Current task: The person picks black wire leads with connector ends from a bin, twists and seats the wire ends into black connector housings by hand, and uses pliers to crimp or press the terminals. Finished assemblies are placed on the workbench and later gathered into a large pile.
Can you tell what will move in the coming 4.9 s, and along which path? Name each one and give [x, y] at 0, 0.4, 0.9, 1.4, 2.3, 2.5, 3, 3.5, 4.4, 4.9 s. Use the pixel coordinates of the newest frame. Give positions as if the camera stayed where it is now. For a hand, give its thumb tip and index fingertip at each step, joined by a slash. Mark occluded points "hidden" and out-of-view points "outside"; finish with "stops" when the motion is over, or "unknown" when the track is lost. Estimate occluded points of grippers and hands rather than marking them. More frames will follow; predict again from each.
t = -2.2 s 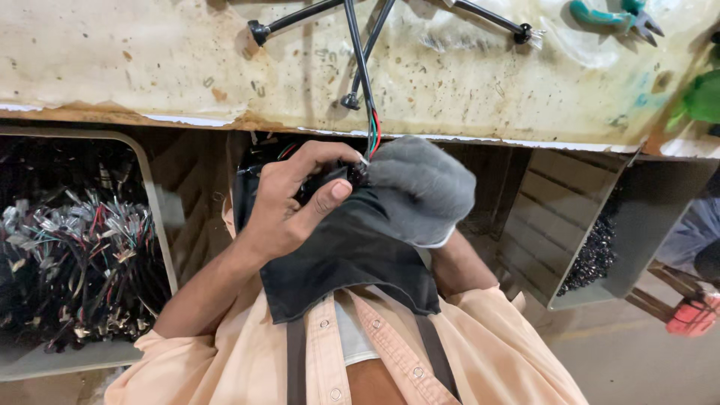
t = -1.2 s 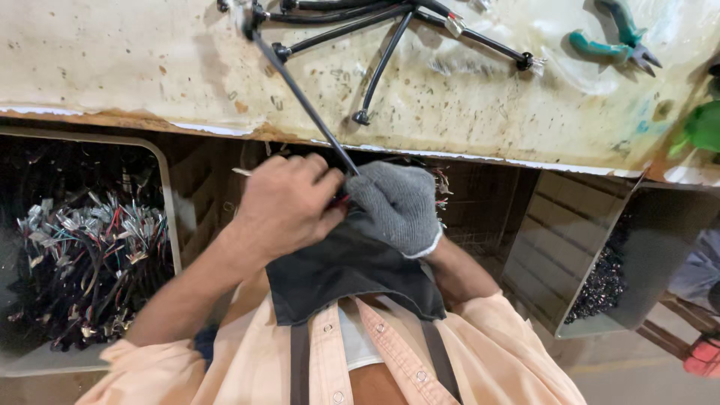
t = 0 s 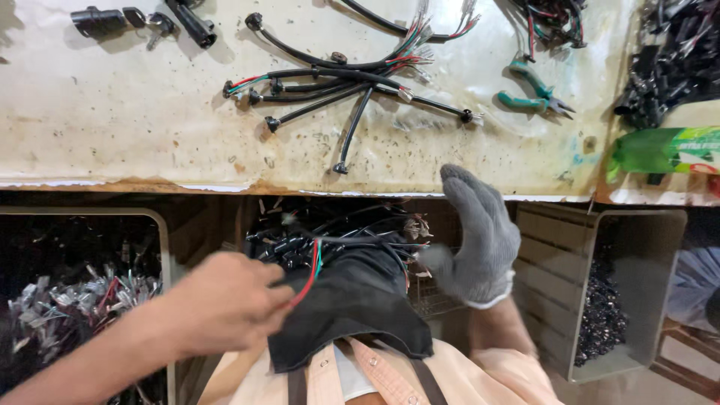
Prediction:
black lead with red and green wires: [343, 242] [324, 296] hidden hidden hidden hidden hidden hidden hidden hidden
black lead with grommet and white plug: [318, 72] [318, 72] [318, 72] [419, 14] [452, 154] [480, 188] [370, 310] [359, 302] [372, 247] hidden
black lead with round connector: [326, 104] [326, 104] [326, 104] [326, 104] [326, 104] [326, 104] [326, 104] [326, 104] [326, 104] [294, 116]
black cylindrical connector housing: hidden hidden [172, 138] [159, 123] [347, 227] [339, 220] [333, 221] [331, 229] [322, 241] hidden
left hand: [292, 318]/[279, 306] [183, 174]/[173, 177] [189, 127]/[167, 127] [171, 124]/[151, 109] [357, 234]/[362, 208] [352, 223]/[355, 207] [348, 224]/[345, 204] [345, 234]/[338, 204] [316, 254]/[333, 239] [318, 247]/[326, 233]
right hand: [419, 226]/[427, 209] [339, 265]/[327, 251] [300, 61]/[296, 45] [417, 60]/[429, 34] [372, 231]/[388, 207] [364, 238]/[358, 214] [347, 233]/[352, 214] [347, 233]/[352, 219] [389, 238]/[390, 232] [300, 114]/[283, 92]

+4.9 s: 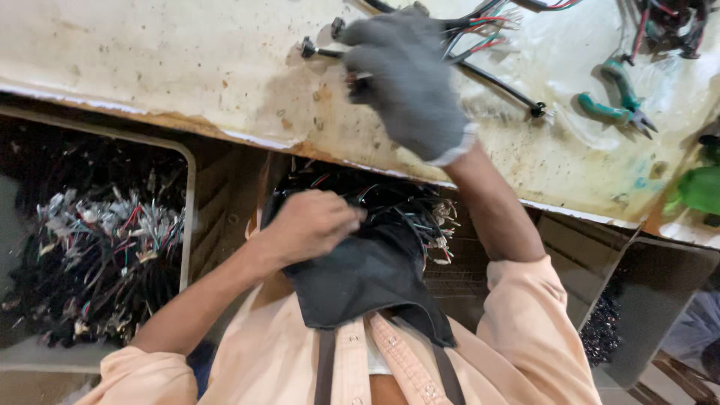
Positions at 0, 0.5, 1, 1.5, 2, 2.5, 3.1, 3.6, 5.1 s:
black lead with round connector: [366, 81] [445, 174] [391, 193] [416, 214] [443, 238] hidden hidden hidden hidden
black lead with round connector: [423, 93] [423, 93] [423, 93] [423, 93] [423, 93] [475, 114] [357, 175] [296, 174] hidden
black connector housing with keys: hidden hidden [363, 193] [370, 222] [399, 228] hidden hidden hidden hidden
black connector housing with keys: hidden hidden hidden hidden hidden [390, 211] [355, 183] [274, 166] [386, 228]
left hand: [349, 219]/[361, 207] [298, 38]/[283, 11] [370, 210]/[381, 174] [368, 238]/[384, 197] [351, 233]/[365, 195] [329, 244]/[343, 211] [345, 201]/[339, 162] [265, 181]/[266, 157] [375, 251]/[382, 212]
right hand: [368, 78]/[359, 50] [447, 186]/[441, 173] [401, 202]/[401, 193] [385, 224]/[382, 216] [417, 242]/[415, 237] [478, 175]/[458, 157] [379, 210]/[367, 208] [297, 183]/[297, 161] [392, 234]/[391, 216]

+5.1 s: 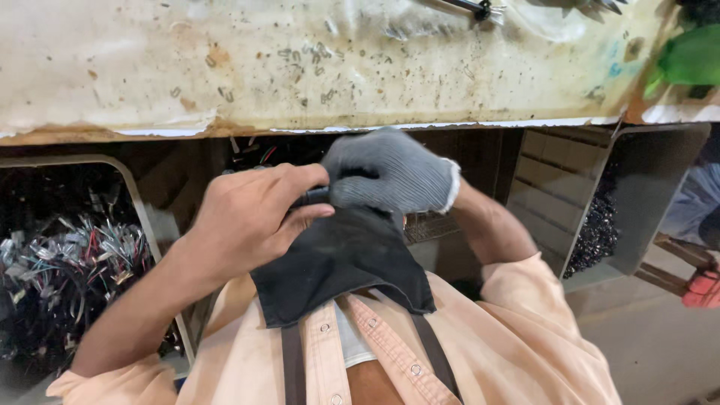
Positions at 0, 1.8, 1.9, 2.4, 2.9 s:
black lead with grommet and white plug: [461, 3] [461, 3] [461, 3] outside [360, 6]
black lead with round connector: hidden [250, 24] [260, 30] outside outside
black cylindrical connector housing: hidden hidden outside [211, 146] [302, 150]
left hand: [328, 220]/[321, 176] outside outside [203, 174]/[214, 121] [318, 167]/[321, 134]
right hand: [344, 196]/[340, 176] [305, 48]/[283, 34] [302, 52]/[289, 30] [405, 55]/[404, 42] [383, 103]/[389, 87]

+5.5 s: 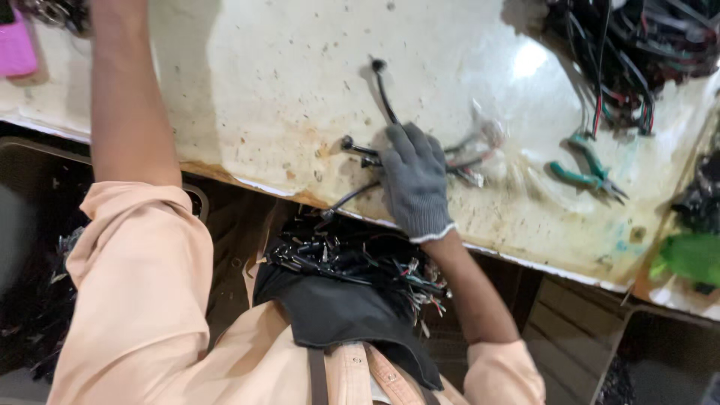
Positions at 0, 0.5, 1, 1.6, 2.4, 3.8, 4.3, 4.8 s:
black lead with round connector: [360, 190] [360, 190] [360, 190] [360, 190] [417, 191] [387, 302] hidden hidden
black lead with round connector: [367, 151] [367, 151] [367, 151] [367, 151] [367, 151] [367, 151] [394, 169] [420, 186]
black lead with round connector: [372, 162] [430, 174] [405, 246] [387, 284] hidden hidden hidden hidden
black cylindrical connector housing: hidden hidden [358, 243] [359, 280] hidden hidden hidden hidden
black cylindrical connector housing: hidden [329, 99] [345, 134] hidden hidden [370, 305] hidden hidden
right hand: [381, 166]/[380, 152] [441, 184]/[446, 175] [409, 248]/[404, 241] [389, 298]/[399, 300] [544, 282]/[551, 263] [383, 324]/[387, 308] [485, 134]/[477, 138] [420, 193]/[426, 187]

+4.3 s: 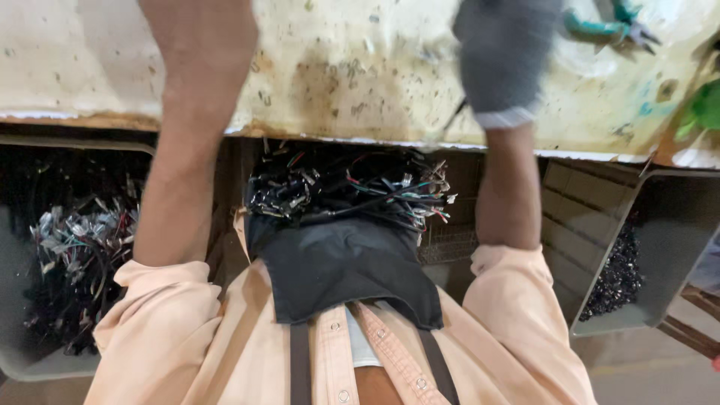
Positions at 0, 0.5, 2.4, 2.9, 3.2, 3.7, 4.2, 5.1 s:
black lead with round connector: [391, 48] [398, 71] hidden hidden hidden hidden hidden hidden
black lead with round connector: [456, 115] hidden [435, 124] [398, 173] [409, 200] [394, 203] [430, 209] [381, 172]
black cylindrical connector housing: hidden hidden [325, 3] [313, 176] [325, 154] [332, 201] [348, 198] [337, 178]
right hand: outside [397, 84]/[404, 76] [437, 133]/[432, 129] [389, 175]/[389, 162] [391, 201]/[388, 183] [377, 209]/[386, 174] [410, 205]/[402, 195] [372, 196]/[394, 182]

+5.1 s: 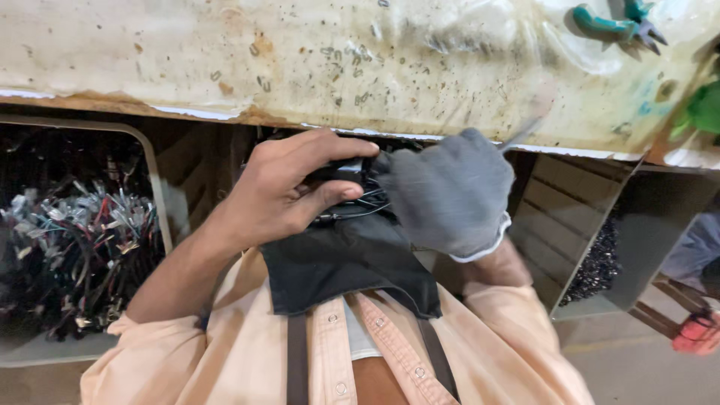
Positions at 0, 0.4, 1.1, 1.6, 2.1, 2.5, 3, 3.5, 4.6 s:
black lead with round connector: [385, 166] [379, 187] [395, 206] [388, 195] [392, 187] [486, 165] hidden hidden hidden
black cylindrical connector housing: [341, 172] [350, 189] [365, 206] [370, 194] [365, 185] [339, 173] hidden hidden hidden
left hand: [357, 192]/[365, 149] [369, 212]/[368, 163] [376, 221]/[386, 189] [371, 204]/[375, 179] [370, 203]/[383, 157] [326, 185]/[354, 167] [360, 237]/[371, 180] [381, 176]/[409, 121] [316, 149]/[280, 104]
right hand: [377, 192]/[399, 178] [379, 203]/[385, 190] [397, 212]/[403, 204] [387, 188]/[389, 187] [387, 202]/[394, 178] [387, 196]/[392, 173] [374, 140]/[374, 122] [398, 162]/[408, 132] [310, 144]/[304, 117]

